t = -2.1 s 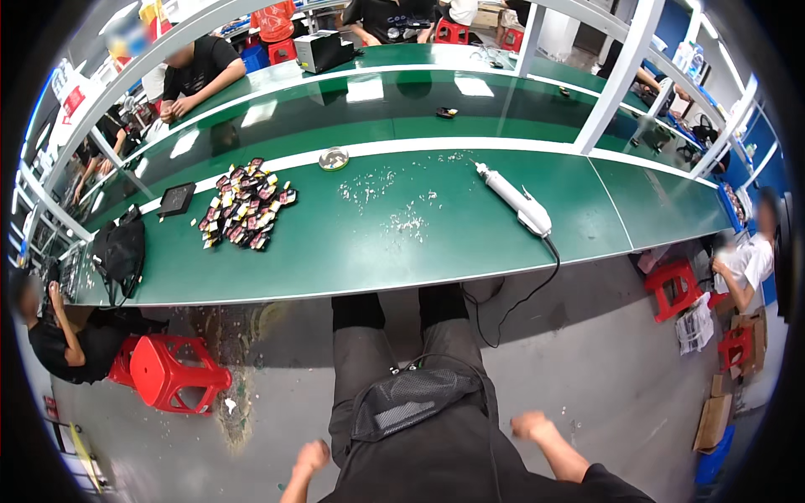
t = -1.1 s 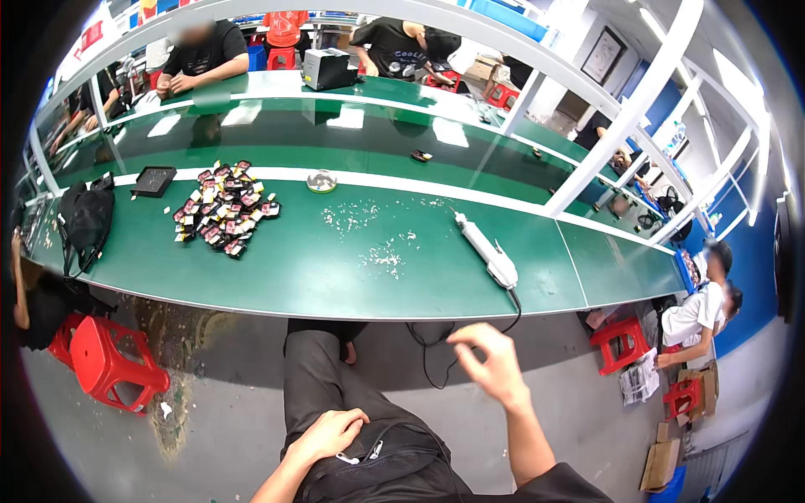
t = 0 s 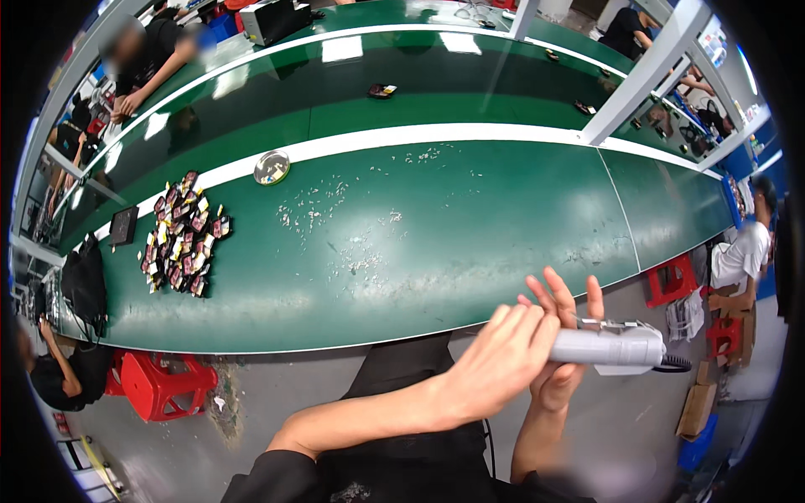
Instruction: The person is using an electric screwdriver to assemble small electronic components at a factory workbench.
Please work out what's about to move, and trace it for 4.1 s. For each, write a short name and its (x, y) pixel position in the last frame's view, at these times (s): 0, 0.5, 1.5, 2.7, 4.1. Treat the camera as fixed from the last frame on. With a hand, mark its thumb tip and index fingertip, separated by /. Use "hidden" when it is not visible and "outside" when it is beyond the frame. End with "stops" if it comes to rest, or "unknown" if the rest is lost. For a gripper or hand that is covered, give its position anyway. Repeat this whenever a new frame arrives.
grey electric screwdriver: (591, 346) (573, 308) (529, 285) (525, 284) (513, 269)
left hand: (535, 351)/(550, 321) (422, 273)/(424, 258) (463, 192)/(464, 156) (492, 147)/(494, 143) (323, 303)/(334, 323)
right hand: (569, 365)/(580, 281) (581, 294)/(558, 296) (550, 261)/(535, 256) (548, 260)/(535, 256) (465, 242)/(445, 229)

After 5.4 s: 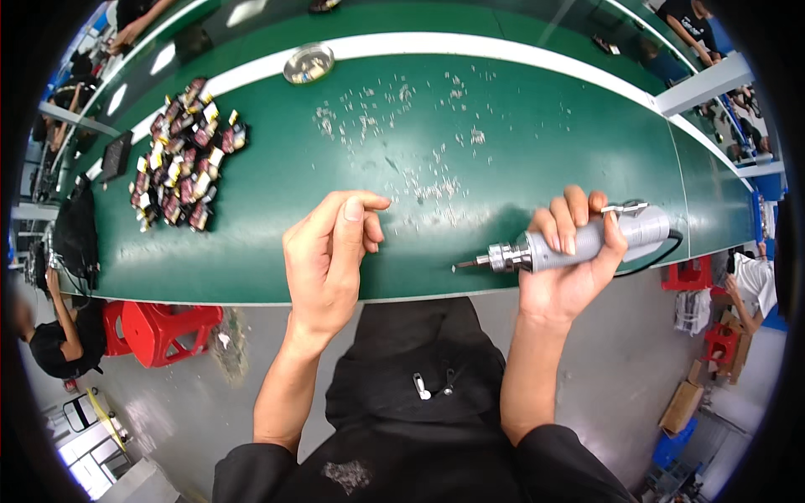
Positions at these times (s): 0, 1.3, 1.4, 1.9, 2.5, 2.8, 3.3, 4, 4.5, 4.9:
grey electric screwdriver: (579, 243) (583, 309) (571, 315) (566, 311) (632, 280) (618, 272) (615, 271) (615, 297) stops
small black component with pink label: (324, 5) (543, 264) (543, 269) (542, 267) (529, 268) stops
tiny silver screw: (454, 268) (484, 342) (475, 346) (506, 310) (540, 267) hidden hidden hidden hidden hidden
left hand: (354, 198)/(379, 202) (493, 289)/(526, 255) (497, 289)/(526, 259) (494, 288)/(521, 260) (482, 296)/(508, 267) (487, 296)/(509, 267) (489, 295)/(510, 266) (501, 297)/(517, 265) stops
right hand: (612, 212)/(598, 204) (595, 297)/(580, 290) (577, 305)/(563, 297) (567, 300)/(552, 291) (672, 280)/(658, 274) (659, 270)/(645, 266) (658, 271)/(645, 263) (666, 298)/(653, 287) (670, 291)/(658, 282) unknown

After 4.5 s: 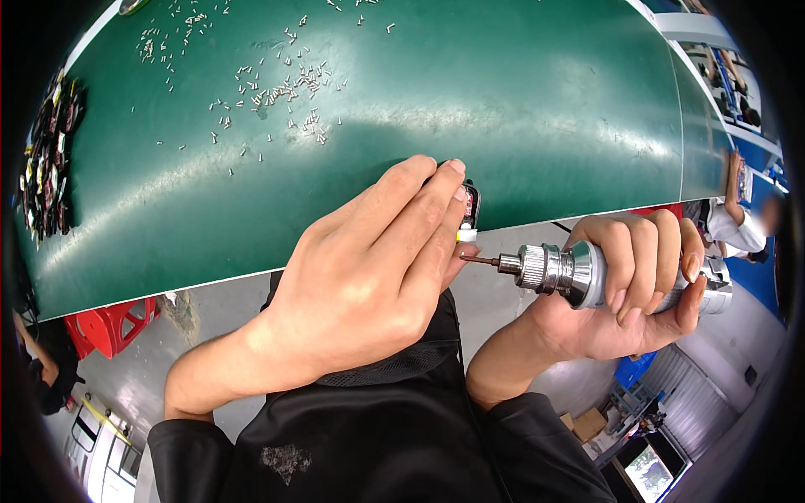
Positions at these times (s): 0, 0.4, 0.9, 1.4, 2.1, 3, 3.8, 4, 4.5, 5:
grey electric screwdriver: (619, 277) (617, 273) (614, 269) (628, 262) (647, 218) (681, 264) (591, 215) (601, 223) (601, 229) (607, 354)
left hand: (429, 249)/(452, 198) (423, 244)/(452, 196) (417, 253)/(451, 198) (435, 272)/(459, 197) (414, 236)/(449, 190) (431, 239)/(452, 195) (120, 100)/(114, 71) (145, 56)/(142, 42) (124, 112)/(120, 122) (325, 326)/(357, 331)

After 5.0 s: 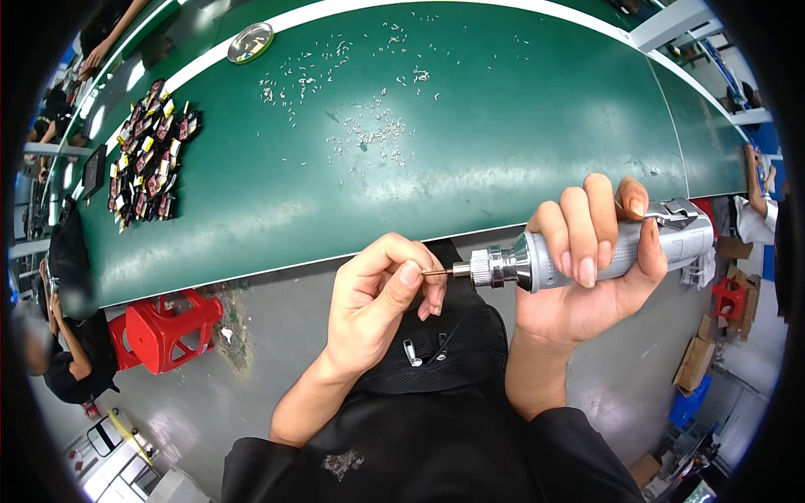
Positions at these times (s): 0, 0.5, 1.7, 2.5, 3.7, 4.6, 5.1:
grey electric screwdriver: (591, 251) (590, 268) (629, 297) (590, 210) (541, 263) (610, 186) (597, 178)
small black component with pink label: hidden hidden hidden outside (489, 213) (489, 227) (494, 231)
tiny silver screw: (421, 273) (433, 285) (494, 361) hidden hidden hidden hidden
left hand: (411, 265)/(431, 277) (426, 277)/(435, 294) (428, 330)/(433, 329) outside (458, 234)/(484, 204) (449, 255)/(471, 213) (455, 252)/(474, 214)
right hand: (658, 223)/(640, 210) (665, 237)/(648, 228) (695, 262)/(681, 256) (601, 192)/(588, 192) (529, 249)/(514, 248) (659, 172)/(626, 157) (630, 159)/(605, 161)

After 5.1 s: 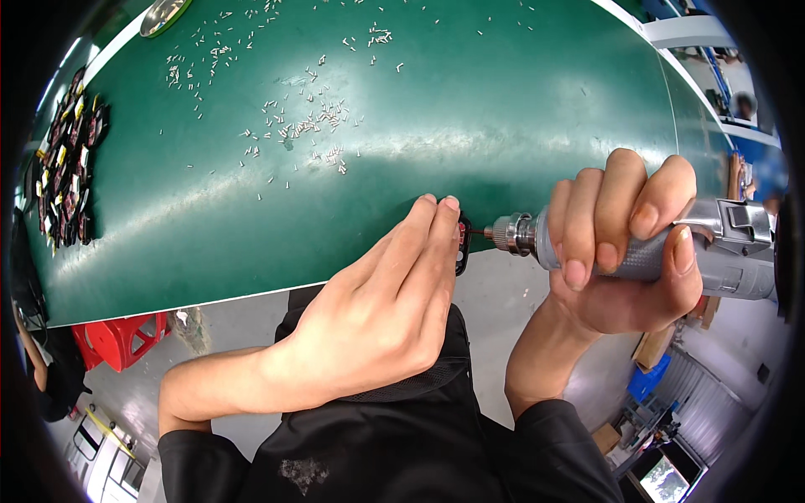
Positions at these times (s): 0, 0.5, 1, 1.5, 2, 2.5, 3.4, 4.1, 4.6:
grey electric screwdriver: (635, 244) (674, 248) (674, 282) (586, 234) (591, 243) (604, 355) (602, 325) (610, 304) (600, 312)
small black component with pink label: (460, 243) (459, 236) (202, 182) hidden hidden hidden hidden hidden hidden
tiny silver screw: hidden hidden hidden hidden hidden (383, 341) (407, 328) (427, 306) (423, 313)
left hand: (410, 277)/(438, 232) (411, 267)/(437, 222) (210, 214)/(208, 158) (162, 146)/(155, 124) (165, 158)/(160, 164) (366, 343)/(374, 347) (365, 315)/(385, 293) (418, 316)/(412, 293) (412, 313)/(410, 306)
right hand: (689, 235)/(653, 223) (645, 234)/(617, 224) (696, 280)/(678, 262) (608, 208)/(593, 202) (610, 219)/(599, 212) (685, 342)/(678, 333) (677, 310)/(669, 311) (674, 286)/(668, 280) (670, 299)/(665, 288)

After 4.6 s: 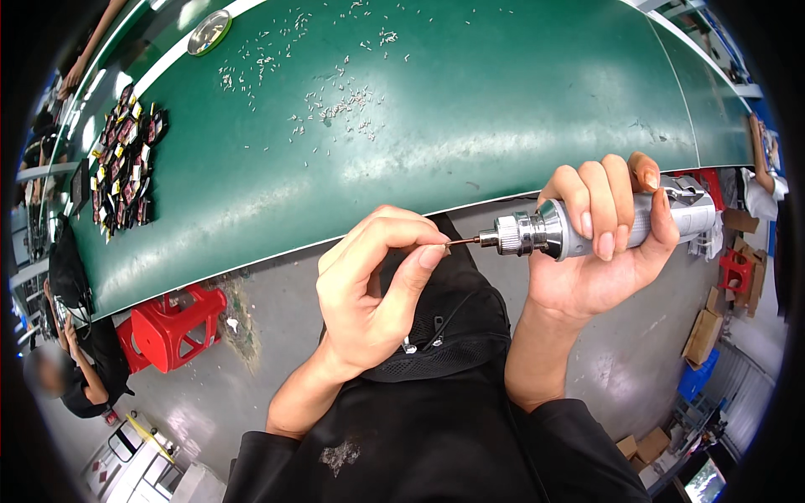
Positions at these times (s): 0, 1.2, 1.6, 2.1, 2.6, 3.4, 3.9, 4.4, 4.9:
grey electric screwdriver: (604, 223) (599, 236) (596, 241) (605, 217) (586, 171) (573, 166) (426, 255) (381, 266) (333, 186)
small black component with pink label: outside outside outside outside outside (278, 221) (263, 228) (286, 239) (286, 243)
left hand: (437, 248)/(434, 240) (429, 248)/(433, 251) (431, 257)/(430, 249) (334, 226)/(327, 171) outside (299, 236)/(295, 182) (287, 242)/(287, 207) (314, 259)/(306, 227) (310, 274)/(306, 232)
right hand: (670, 199)/(659, 186) (677, 210)/(673, 195) (673, 219)/(669, 203) (658, 190)/(645, 182) (598, 148)/(589, 145) (600, 140)/(587, 135) (438, 225)/(417, 220) (369, 256)/(355, 245) (354, 110)/(308, 122)

